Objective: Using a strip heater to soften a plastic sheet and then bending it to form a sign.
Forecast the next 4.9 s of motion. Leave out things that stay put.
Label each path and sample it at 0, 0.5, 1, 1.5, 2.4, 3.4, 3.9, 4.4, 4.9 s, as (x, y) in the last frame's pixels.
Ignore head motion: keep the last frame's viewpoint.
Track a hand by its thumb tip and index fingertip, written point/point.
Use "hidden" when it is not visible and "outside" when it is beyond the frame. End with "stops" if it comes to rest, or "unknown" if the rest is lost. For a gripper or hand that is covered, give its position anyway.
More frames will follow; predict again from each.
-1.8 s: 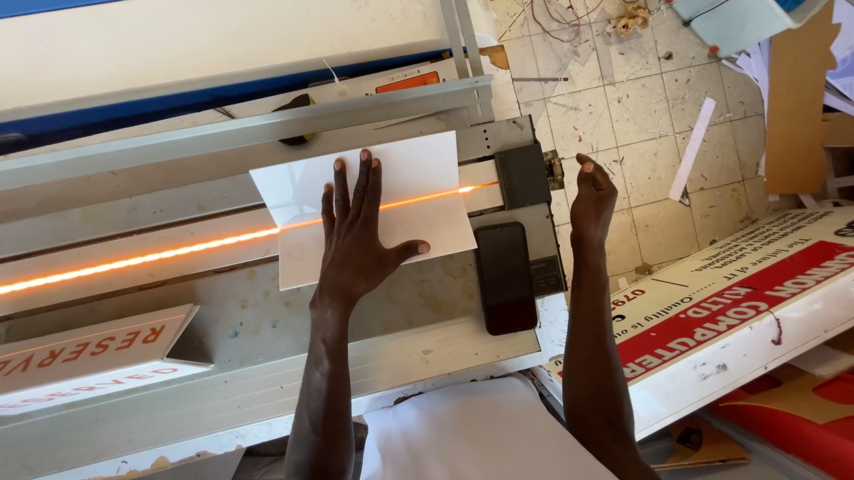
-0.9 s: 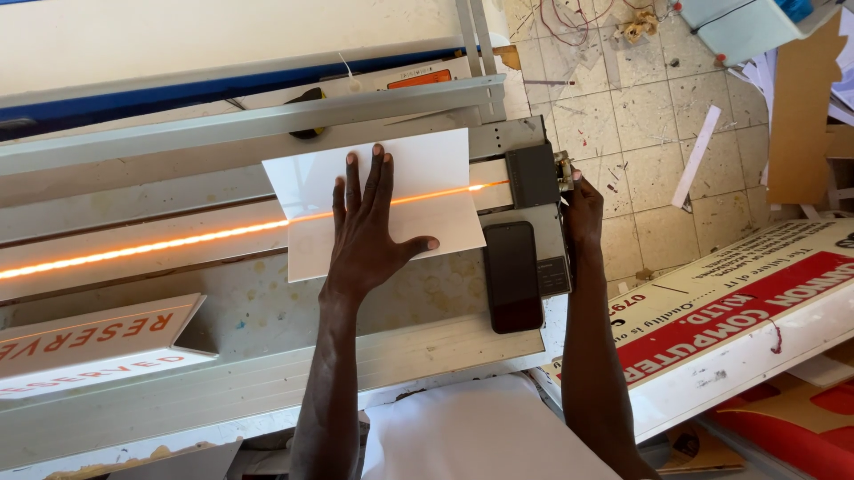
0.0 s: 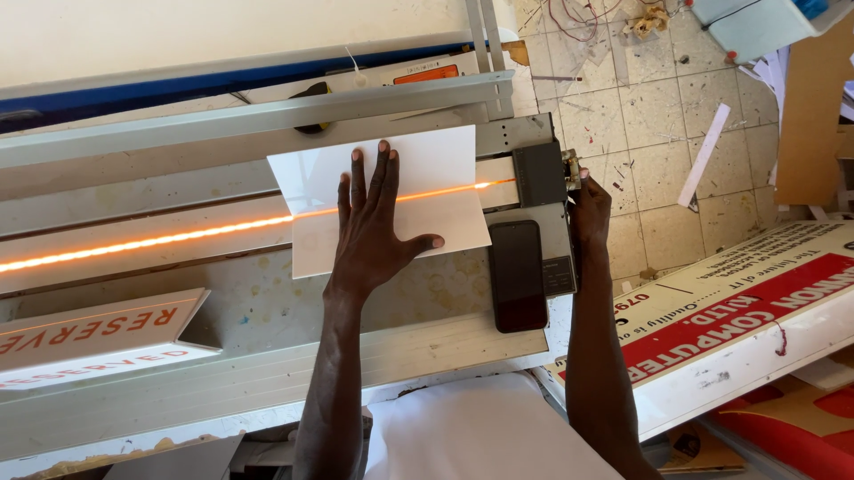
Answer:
left hand: (449, 242)/(397, 151) (449, 241)/(397, 151) (449, 243)/(396, 152) (447, 238)/(400, 153) (419, 242)/(382, 161) (328, 270)/(294, 173) stops
right hand: (583, 171)/(573, 163) (581, 169)/(568, 166) (639, 166)/(639, 154) (428, 231)/(410, 169) (433, 228)/(414, 178) (431, 228)/(415, 184) (429, 228)/(415, 184) (430, 229)/(413, 182) (460, 232)/(454, 150)

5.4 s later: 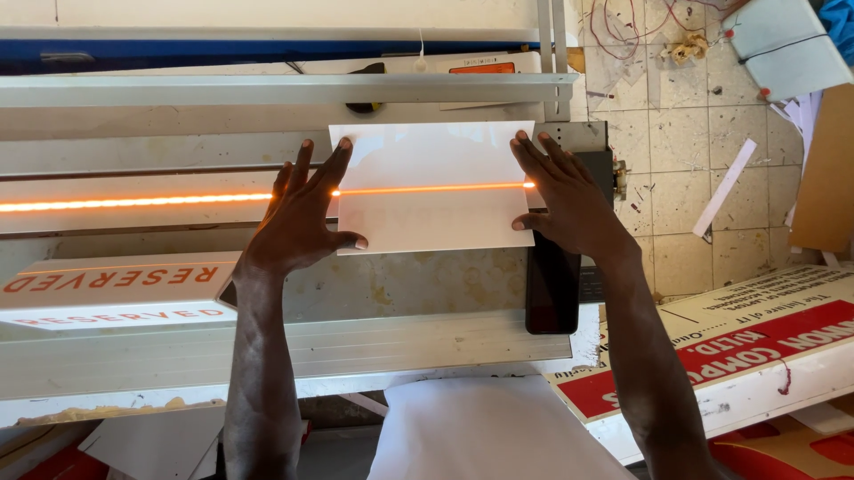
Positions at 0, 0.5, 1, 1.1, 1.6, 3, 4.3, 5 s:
black smartphone: (552, 277) (552, 277) (552, 277) (552, 277) (552, 277) (555, 280) (574, 282) (574, 282)
right hand: (507, 225)/(511, 143) (508, 227)/(510, 144) (505, 227)/(511, 143) (505, 228)/(511, 142) (506, 228)/(511, 143) (575, 221)/(583, 187) (493, 229)/(495, 157) (490, 222)/(492, 158)

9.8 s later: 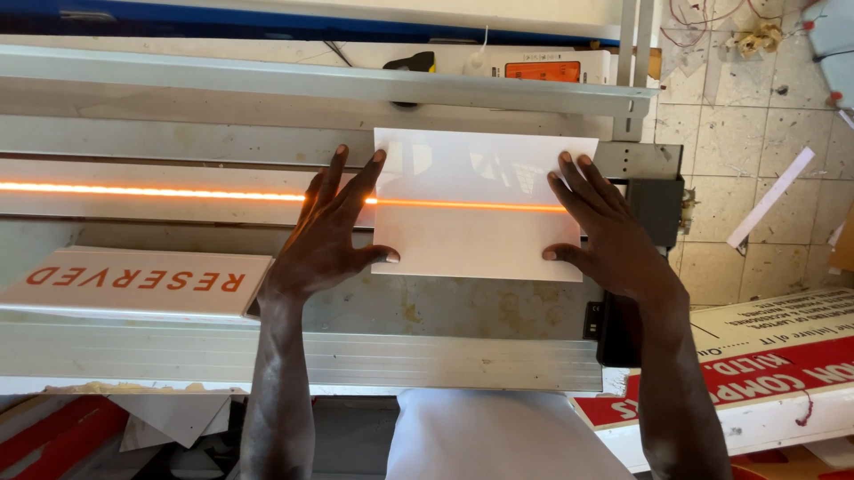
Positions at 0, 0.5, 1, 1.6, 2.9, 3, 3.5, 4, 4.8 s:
left hand: (401, 259)/(384, 158) (401, 258)/(378, 152) (401, 258)/(376, 152) (403, 256)/(381, 152) (539, 207)/(519, 142) stops
right hand: (540, 256)/(550, 178) (545, 249)/(549, 173) (544, 251)/(551, 174) (539, 250)/(555, 167) (536, 254)/(553, 167) (536, 254)/(551, 167) (561, 245)/(577, 167) (732, 190)/(697, 176) (703, 186)/(671, 187)

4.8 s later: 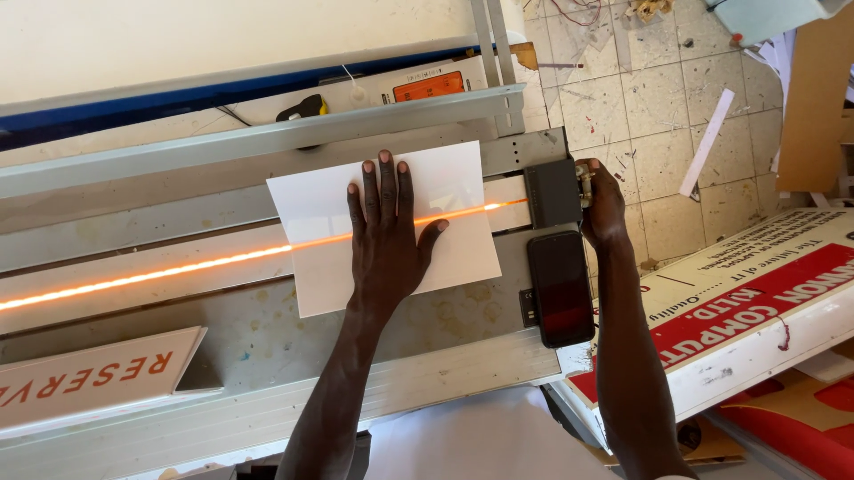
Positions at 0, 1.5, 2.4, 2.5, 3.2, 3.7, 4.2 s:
right hand: (597, 161)/(571, 168) (576, 239)/(566, 238) (473, 217)/(477, 167) (473, 220)/(478, 169) (470, 221)/(474, 167) (499, 212)/(485, 176) (490, 217)/(478, 185)

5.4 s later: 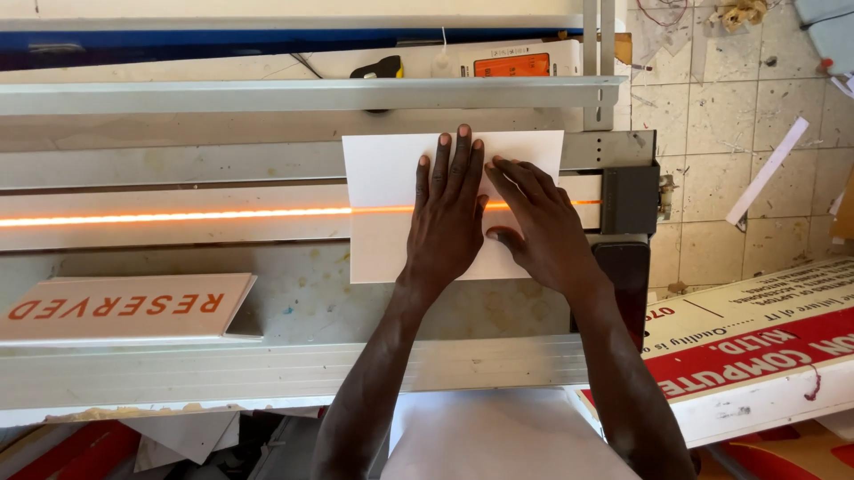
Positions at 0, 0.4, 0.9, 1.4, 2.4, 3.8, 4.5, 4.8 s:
left hand: (482, 197)/(480, 144) (391, 240)/(378, 164) (385, 249)/(356, 164) (385, 249)/(353, 161) (385, 249)/(356, 162) (387, 249)/(356, 162) (498, 206)/(463, 144) (487, 198)/(464, 145)

